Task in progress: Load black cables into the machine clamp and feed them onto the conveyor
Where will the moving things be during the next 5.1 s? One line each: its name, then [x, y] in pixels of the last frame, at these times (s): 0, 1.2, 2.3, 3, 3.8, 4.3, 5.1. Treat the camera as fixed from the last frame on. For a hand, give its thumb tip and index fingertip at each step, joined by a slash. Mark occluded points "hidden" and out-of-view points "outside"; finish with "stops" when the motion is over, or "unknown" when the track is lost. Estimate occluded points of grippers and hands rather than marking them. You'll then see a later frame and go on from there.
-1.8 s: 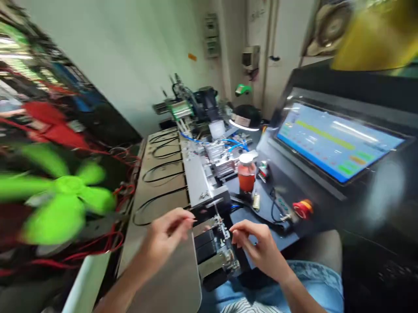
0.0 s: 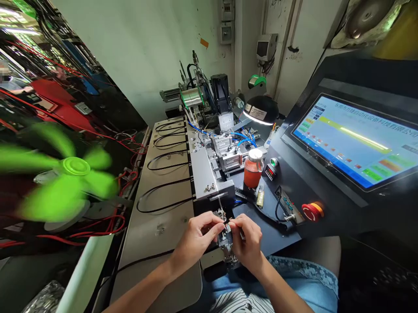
black cable: [119, 270] [121, 260] [122, 260] [117, 265] hidden hidden [138, 238]
left hand: [224, 223]/[224, 230] [217, 213]/[217, 222] [210, 216]/[211, 220] [207, 217]/[210, 218] unknown
right hand: [233, 225]/[230, 231] [224, 208]/[229, 219] [233, 217]/[225, 215] [245, 226]/[239, 223] [254, 223]/[249, 234] [244, 223]/[240, 233] [231, 225]/[231, 233]

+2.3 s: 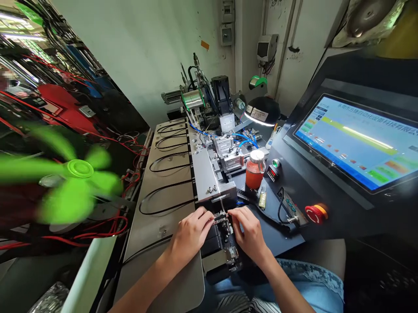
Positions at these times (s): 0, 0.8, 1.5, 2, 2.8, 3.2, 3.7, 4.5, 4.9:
black cable: [124, 263] [118, 268] hidden hidden [139, 241] [137, 239] [137, 237] [130, 239] [126, 236]
right hand: [234, 219]/[226, 217] [247, 229]/[241, 225] [256, 225]/[251, 236] [246, 225]/[242, 235] [233, 227]/[232, 235] [235, 220]/[233, 229] [238, 216]/[237, 226] [227, 210]/[231, 221] [228, 209]/[231, 221]

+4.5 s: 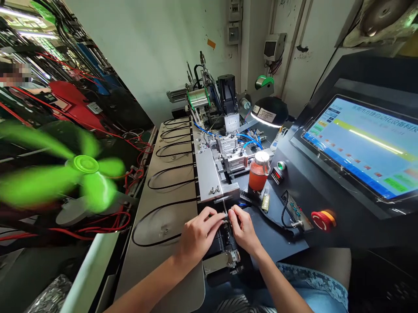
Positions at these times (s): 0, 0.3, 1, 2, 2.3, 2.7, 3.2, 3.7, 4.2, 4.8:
black cable: [133, 237] [128, 233] [133, 236] [142, 204] stops
black cable: hidden hidden hidden hidden [92, 298] [83, 287] [128, 255] [121, 264] stops
left hand: [220, 219]/[224, 217] [221, 224]/[227, 219] [215, 220]/[215, 224] [118, 231]/[115, 232] [118, 238]/[114, 239] [145, 201]/[150, 203] [228, 234]/[230, 239] [230, 229]/[230, 240] [219, 216]/[220, 227] [219, 215]/[220, 227]
right hand: [230, 211]/[234, 223] [231, 210]/[234, 223] [237, 223]/[231, 224] unknown

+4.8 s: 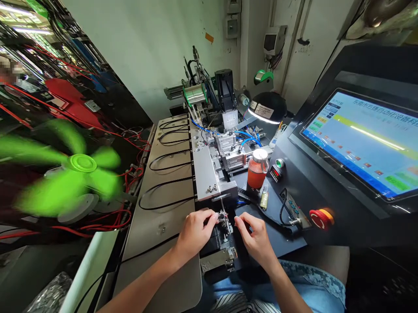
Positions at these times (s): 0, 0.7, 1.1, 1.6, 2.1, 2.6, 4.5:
black cable: [118, 264] [118, 264] [120, 258] [117, 259] [119, 256] [118, 256] hidden
left hand: [216, 213]/[217, 226] [218, 214]/[217, 224] [215, 223]/[224, 217] [212, 219]/[221, 217] [211, 219]/[213, 221] [211, 219]/[213, 222] unknown
right hand: [237, 218]/[239, 232] [226, 210]/[230, 221] [228, 208]/[231, 220] [233, 209]/[232, 219] [237, 220]/[231, 221] [236, 220]/[228, 221] [250, 226]/[243, 223]

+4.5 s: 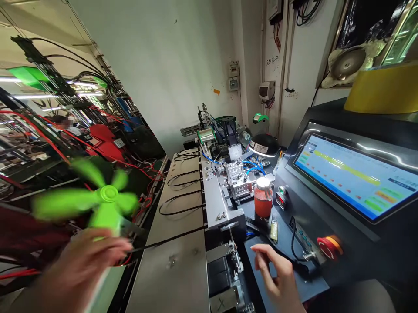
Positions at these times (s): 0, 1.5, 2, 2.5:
right hand: [259, 256]/[252, 253] [248, 249]/[247, 261] [246, 244]/[245, 257] [237, 239]/[241, 252]

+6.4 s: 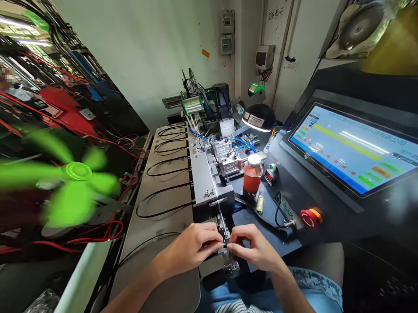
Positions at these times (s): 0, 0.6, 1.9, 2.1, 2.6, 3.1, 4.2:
black cable: [119, 264] [116, 278] [114, 283] [114, 282] [116, 277] stops
left hand: [223, 242]/[223, 250] [224, 230]/[224, 240] [224, 232]/[224, 242] [223, 231]/[222, 240] [215, 220]/[218, 228] stops
right hand: [226, 244]/[233, 256] [233, 231]/[230, 237] [233, 234]/[232, 246] [237, 234]/[235, 244] [245, 226]/[240, 235] [244, 224]/[240, 234] [236, 222]/[233, 231]

